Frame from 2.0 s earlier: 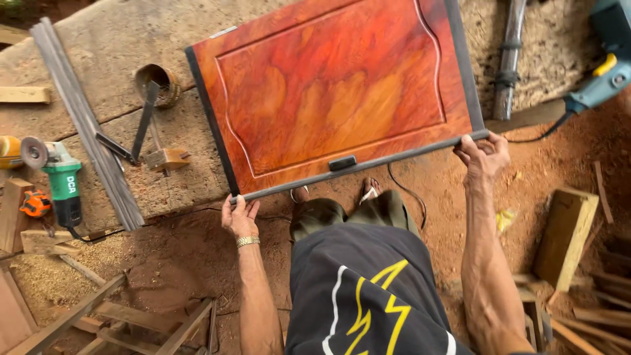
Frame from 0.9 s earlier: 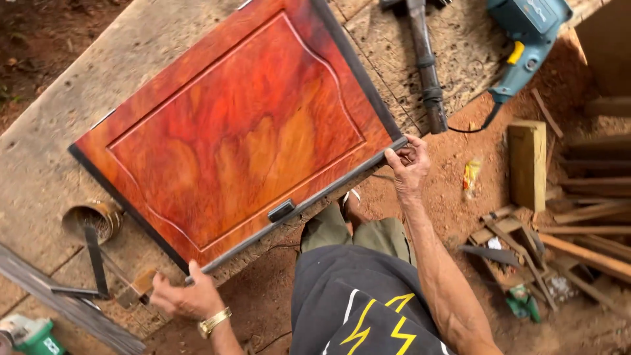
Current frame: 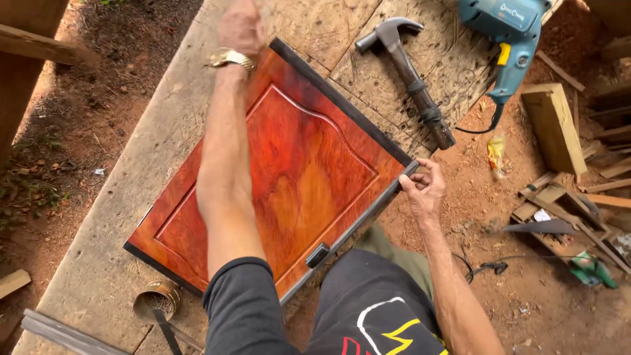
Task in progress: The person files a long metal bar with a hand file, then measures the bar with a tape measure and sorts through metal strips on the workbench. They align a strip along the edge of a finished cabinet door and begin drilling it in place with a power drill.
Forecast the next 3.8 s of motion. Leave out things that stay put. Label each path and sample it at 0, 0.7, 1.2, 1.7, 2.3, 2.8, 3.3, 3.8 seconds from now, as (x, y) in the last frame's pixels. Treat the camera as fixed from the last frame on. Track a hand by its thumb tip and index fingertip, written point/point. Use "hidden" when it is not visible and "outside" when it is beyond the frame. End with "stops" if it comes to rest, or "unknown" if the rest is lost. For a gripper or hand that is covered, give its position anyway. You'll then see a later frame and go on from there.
long dark grey trim strip: (335, 247) (316, 251) (318, 260) (324, 267) (341, 253) (333, 263) (322, 271) (333, 257)
clear pen with black cap: hidden hidden (132, 348) (183, 323) stops
left hand: (255, 20)/(252, 18) (160, 327)/(155, 335) (175, 317)/(156, 330) (395, 221)/(393, 205) (399, 208)/(397, 199) (347, 237)/(351, 229) (343, 247)/(344, 232) (373, 228)/(364, 220)
right hand: (403, 176)/(418, 158) (395, 172)/(411, 156) (400, 192)/(418, 175) (415, 193)/(431, 178) (417, 193)/(428, 174) (428, 193)/(436, 181) (414, 182)/(422, 171) (407, 177)/(415, 167)

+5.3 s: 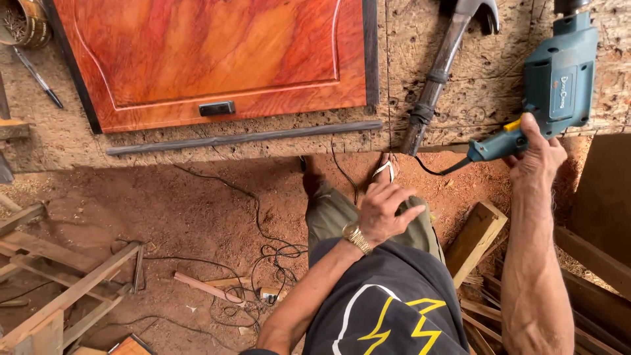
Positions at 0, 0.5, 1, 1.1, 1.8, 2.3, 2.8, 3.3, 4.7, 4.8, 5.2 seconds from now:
teal corded power drill: (558, 87) (533, 129) (359, 248) (343, 242) (341, 222) (341, 222) (342, 219) (344, 223) (356, 234) (358, 240) (365, 256)
left hand: (422, 205)/(411, 190) (450, 188)/(440, 164) (374, 214)/(381, 215) (355, 206)/(364, 210) (347, 188)/(352, 191) (347, 188)/(352, 194) (347, 188)/(351, 193) (329, 167)/(329, 179) (325, 153)/(319, 145) stops
right hand: (531, 118)/(537, 124) (521, 164)/(509, 155) (356, 313)/(381, 296) (352, 305)/(376, 287) (341, 294)/(368, 265) (342, 292)/(368, 265) (339, 291)/(365, 262) (336, 292)/(363, 260) (361, 306)/(390, 276) (364, 313)/(397, 282) (374, 334)/(409, 297)

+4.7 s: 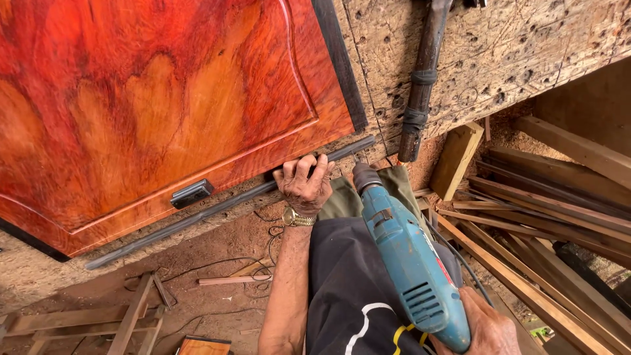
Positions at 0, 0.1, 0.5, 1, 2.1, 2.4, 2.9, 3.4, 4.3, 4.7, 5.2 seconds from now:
long dark grey trim strip: (235, 201) (234, 203) (235, 203) (231, 203) (228, 203) (229, 203) (230, 201) (229, 201) (234, 215) (223, 203) (204, 213)
teal corded power drill: (409, 261) (410, 263) (414, 265) (410, 262) (405, 255) (404, 256) (406, 258) (406, 255) (416, 284) (333, 287) (296, 297)
left hand: (334, 164)/(325, 158) (333, 164)/(325, 158) (335, 162)/(326, 156) (333, 161)/(325, 155) (332, 161)/(323, 154) (333, 161)/(324, 154) (333, 161)/(324, 154) (332, 162)/(324, 155) (291, 192)/(274, 181) (236, 195)/(224, 188) (230, 194)/(219, 186)
right hand: (433, 328)/(452, 285) (436, 330)/(459, 286) (443, 336)/(465, 285) (446, 333)/(457, 289) (441, 326)/(454, 277) (437, 327)/(449, 280) (442, 328)/(459, 276) (442, 325)/(454, 273) (416, 345)/(431, 320) (352, 344)/(362, 330) (307, 354)/(320, 337)

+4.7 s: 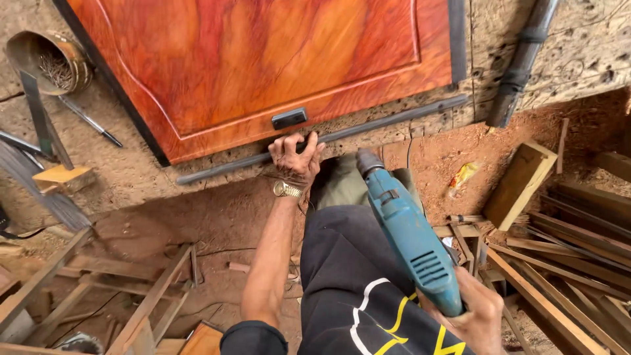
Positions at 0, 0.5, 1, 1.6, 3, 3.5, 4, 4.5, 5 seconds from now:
teal corded power drill: (409, 235) (377, 231) (372, 225) (375, 224) (385, 229) (384, 230) (383, 232) (379, 228) (376, 223)
right hand: (425, 291)/(437, 276) (383, 286)/(400, 268) (373, 277)/(389, 260) (374, 273)/(392, 255) (390, 290)/(411, 247) (388, 289)/(405, 249) (391, 289)/(407, 255) (387, 287)/(403, 246) (383, 278)/(400, 247)

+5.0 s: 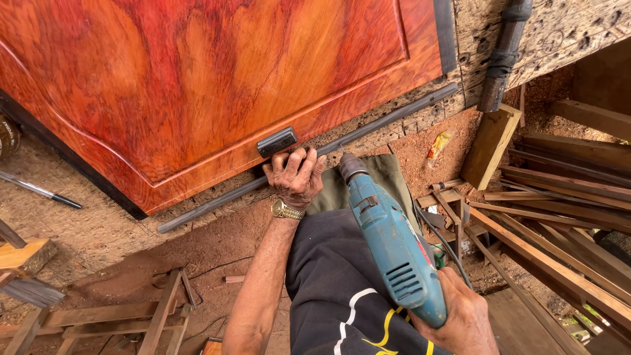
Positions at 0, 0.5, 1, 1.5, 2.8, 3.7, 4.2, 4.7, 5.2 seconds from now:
long dark grey trim strip: (313, 156) (313, 154) (312, 154) (309, 154) (301, 157) (293, 157) (297, 156) stops
teal corded power drill: (392, 244) (393, 241) (392, 237) (387, 238) (305, 303) (295, 285) (296, 283) (299, 285) (304, 276)
left hand: (325, 156)/(314, 150) (325, 156)/(315, 151) (323, 156)/(314, 150) (323, 155)/(313, 149) (214, 209)/(196, 202) (231, 191)/(220, 185) (232, 191)/(221, 185) (232, 191)/(222, 185) (243, 189)/(226, 182)
right hand: (410, 304)/(423, 270) (412, 302)/(426, 269) (413, 301)/(425, 274) (405, 303)/(419, 266) (315, 352)/(327, 342) (298, 335)/(313, 324) (298, 333)/(314, 322) (301, 333)/(316, 318) (310, 335)/(330, 310)

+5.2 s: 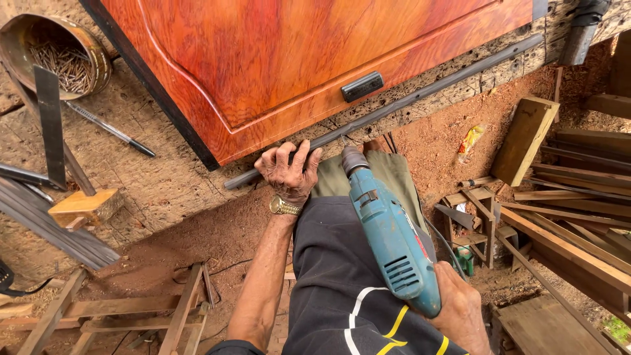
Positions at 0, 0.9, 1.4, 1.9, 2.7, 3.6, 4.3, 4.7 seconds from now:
teal corded power drill: (392, 237) (391, 238) (389, 233) (394, 229) (396, 225) (396, 223) (396, 229) (403, 254)
left hand: (322, 150)/(307, 142) (322, 146)/(309, 141) (322, 145)/(309, 141) (322, 145)/(310, 141) (323, 146)/(311, 141) (323, 146)/(311, 142) (323, 147)/(311, 143) (303, 161)/(286, 153)
right hand: (404, 296)/(427, 269) (409, 301)/(432, 266) (412, 304)/(429, 260) (411, 293)/(431, 258) (415, 287)/(431, 256) (415, 285)/(430, 255) (412, 285)/(430, 268) (416, 307)/(428, 282)

